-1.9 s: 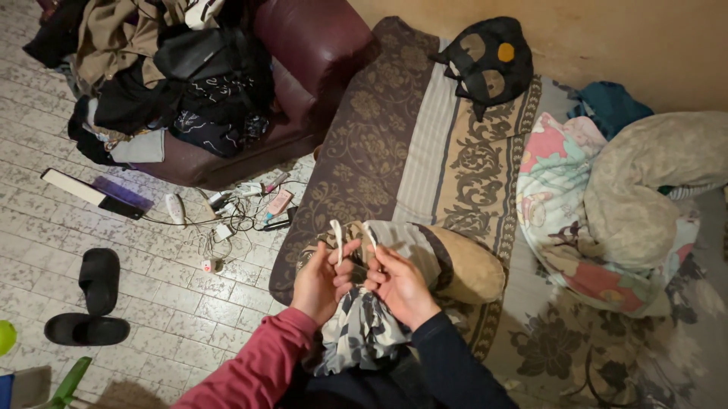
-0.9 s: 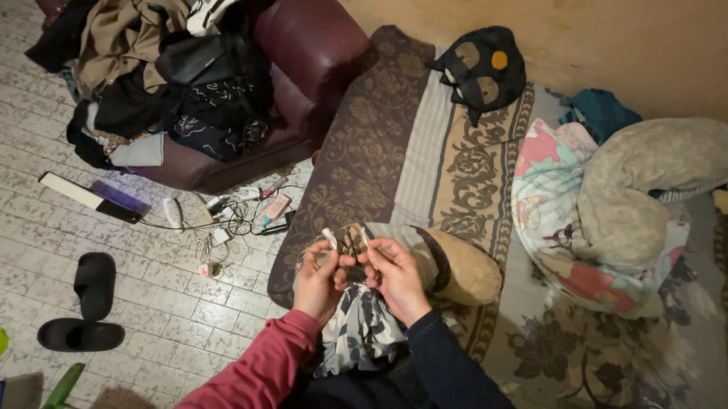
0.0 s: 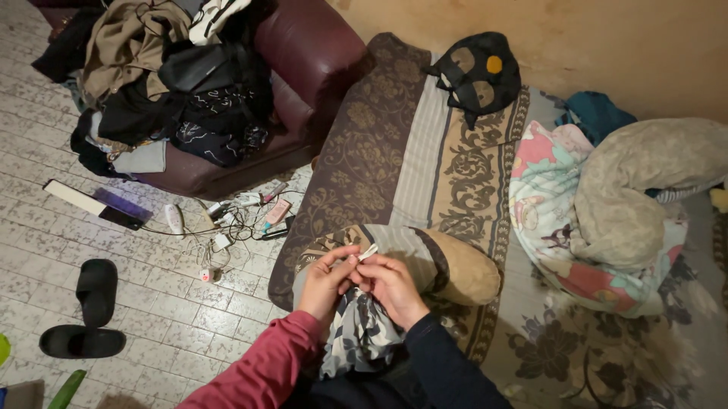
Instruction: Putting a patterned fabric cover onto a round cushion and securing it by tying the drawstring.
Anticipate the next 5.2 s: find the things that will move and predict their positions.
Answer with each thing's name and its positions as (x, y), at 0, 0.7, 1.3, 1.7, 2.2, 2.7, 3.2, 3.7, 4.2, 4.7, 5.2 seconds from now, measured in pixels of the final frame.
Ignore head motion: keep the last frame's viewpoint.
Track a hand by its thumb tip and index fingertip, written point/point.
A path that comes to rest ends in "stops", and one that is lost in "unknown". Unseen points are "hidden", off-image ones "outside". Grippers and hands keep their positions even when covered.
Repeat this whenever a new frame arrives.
patterned drawstring cushion cover: (364, 289) (367, 289) (364, 289) (362, 289) (364, 275) (363, 277) (364, 273) (363, 271) (361, 280) (362, 287) (359, 289)
left hand: (352, 259)/(359, 251) (334, 258)/(352, 252) (344, 257)/(345, 249) (341, 257)/(342, 246) (301, 259)/(297, 251) (318, 263)/(312, 242) (345, 290)/(352, 285) (343, 288)/(347, 291) (325, 265)/(337, 267) (330, 261)/(338, 271) (331, 265)/(342, 260)
right hand: (364, 265)/(357, 267) (363, 281)/(359, 279) (371, 272)/(361, 262) (364, 273)/(353, 263) (423, 270)/(419, 261) (391, 267)/(388, 242) (366, 288)/(365, 285) (373, 290)/(377, 292) (379, 266)/(366, 266) (366, 259)/(357, 263) (379, 254)/(361, 262)

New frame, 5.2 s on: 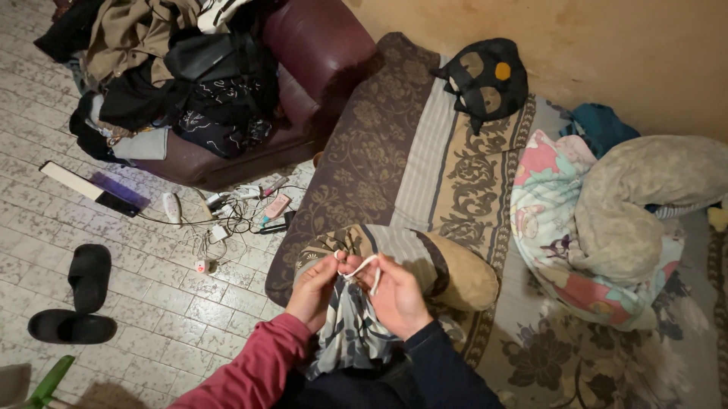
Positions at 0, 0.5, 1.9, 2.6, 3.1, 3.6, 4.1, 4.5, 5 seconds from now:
left hand: (332, 263)/(343, 258) (333, 265)/(342, 265) (345, 257)/(354, 250) (339, 254)/(347, 243) (331, 253)/(335, 238) (335, 260)/(336, 244) (336, 260)/(336, 246) (340, 259)/(340, 245) (345, 259)/(347, 246)
right hand: (381, 254)/(363, 262) (363, 263)/(353, 259) (363, 260)/(357, 255) (358, 267)/(355, 248) (360, 260)/(365, 241) (354, 270)/(357, 243) (350, 268)/(355, 242) (348, 270)/(355, 242) (347, 274)/(353, 243)

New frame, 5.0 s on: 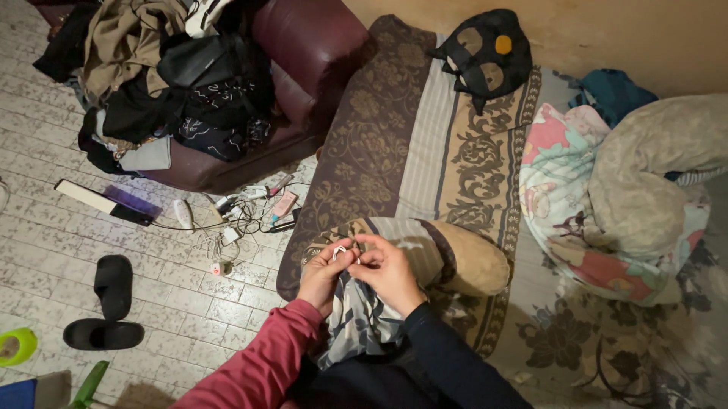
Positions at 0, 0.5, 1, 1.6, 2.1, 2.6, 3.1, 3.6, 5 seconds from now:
tan bolster cushion: (474, 261) (474, 261) (474, 261) (490, 248) (477, 253) (612, 107) (580, 99) (370, 286) (572, 54)
patterned drawstring cushion cover: (362, 284) (361, 277) (382, 267) (387, 249) (372, 261) (466, 184) (438, 148) (414, 174) (466, 221)
left hand: (348, 255)/(350, 241) (339, 252)/(336, 242) (364, 248)/(341, 238) (358, 300)/(351, 281) (343, 303)/(340, 281) (326, 244)/(319, 232) (416, 182)/(410, 158) (335, 248)/(332, 244) (451, 50)/(455, 91)
right hand: (351, 270)/(355, 239) (364, 258)/(363, 238) (407, 262)/(417, 252) (419, 250)/(464, 270) (428, 252)/(426, 258) (633, 133)/(627, 125) (491, 191)/(495, 174) (408, 293)/(420, 273) (650, 149)/(625, 119)

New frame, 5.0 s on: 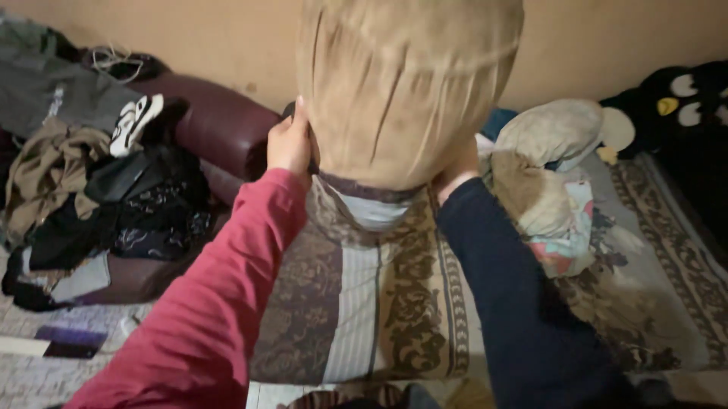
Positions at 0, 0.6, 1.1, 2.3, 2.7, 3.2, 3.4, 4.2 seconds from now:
tan bolster cushion: (404, 85) (362, 83) (145, 231) outside outside outside outside outside
patterned drawstring cushion cover: (362, 214) (352, 276) outside outside outside outside outside outside
left hand: (298, 101)/(315, 126) (259, 138)/(289, 143) outside outside outside outside outside outside
right hand: (455, 125)/(437, 112) (424, 147)/(401, 137) (199, 300)/(164, 268) outside outside outside outside (179, 381)/(169, 394)

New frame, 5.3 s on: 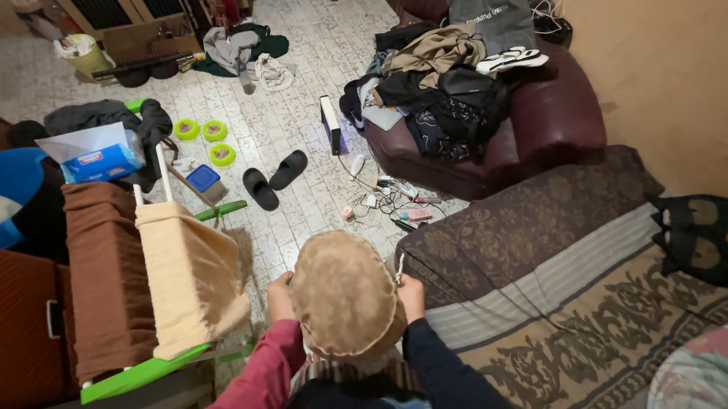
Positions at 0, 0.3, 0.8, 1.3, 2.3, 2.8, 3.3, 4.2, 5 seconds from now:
tan bolster cushion: (345, 293) (339, 291) (353, 311) (359, 332) (373, 281) (346, 248) (344, 255) (343, 257) (347, 295)
patterned drawstring cushion cover: (355, 366) (390, 275) (302, 271) (314, 280) (291, 245) (341, 323) (367, 335) (345, 332) (317, 287)
left hand: (301, 280)/(298, 277) (292, 266)/(304, 259) (304, 270)/(310, 273) (326, 296)/(329, 288) (303, 243)/(303, 241) (283, 245)/(289, 240) (300, 286)/(296, 256) (283, 254)/(288, 261) (318, 262)/(330, 277)
right hand: (384, 282)/(386, 281) (382, 275)/(384, 271) (390, 275)/(386, 277) (378, 291)/(376, 293) (409, 278)/(407, 266) (407, 254)/(390, 250) (404, 255)/(395, 247) (400, 278)/(391, 261) (396, 292)/(382, 282)

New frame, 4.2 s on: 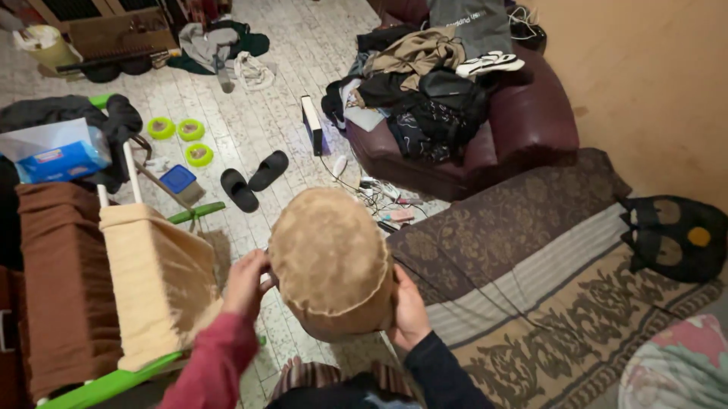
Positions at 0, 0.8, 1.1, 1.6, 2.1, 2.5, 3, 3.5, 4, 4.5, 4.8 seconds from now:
tan bolster cushion: (330, 259) (334, 297) (341, 318) (326, 301) (332, 313) (332, 309) (336, 309) (340, 295) (345, 302) stops
patterned drawstring cushion cover: (332, 334) (304, 289) (294, 274) (383, 280) (385, 292) (386, 295) (377, 291) (358, 353) (358, 355) (373, 359) (347, 361)
left hand: (269, 257)/(273, 264) (304, 264)/(317, 279) (305, 294)/(303, 297) (268, 258)/(288, 274) (303, 288)/(303, 285) (297, 265)/(301, 279) (311, 304)/(308, 302) (305, 278)/(310, 278) (340, 311)/(321, 294) (333, 299)/(315, 292) (332, 302)/(320, 293)
right hand: (386, 279)/(377, 263) (382, 294)/(368, 284) (384, 296)/(375, 284) (379, 281)/(367, 277) (369, 312)/(359, 295) (370, 315)/(366, 301) (361, 305)/(366, 303) (362, 306)/(363, 287) (370, 304)/(371, 296) (359, 299)/(383, 291) (369, 308)/(368, 301)

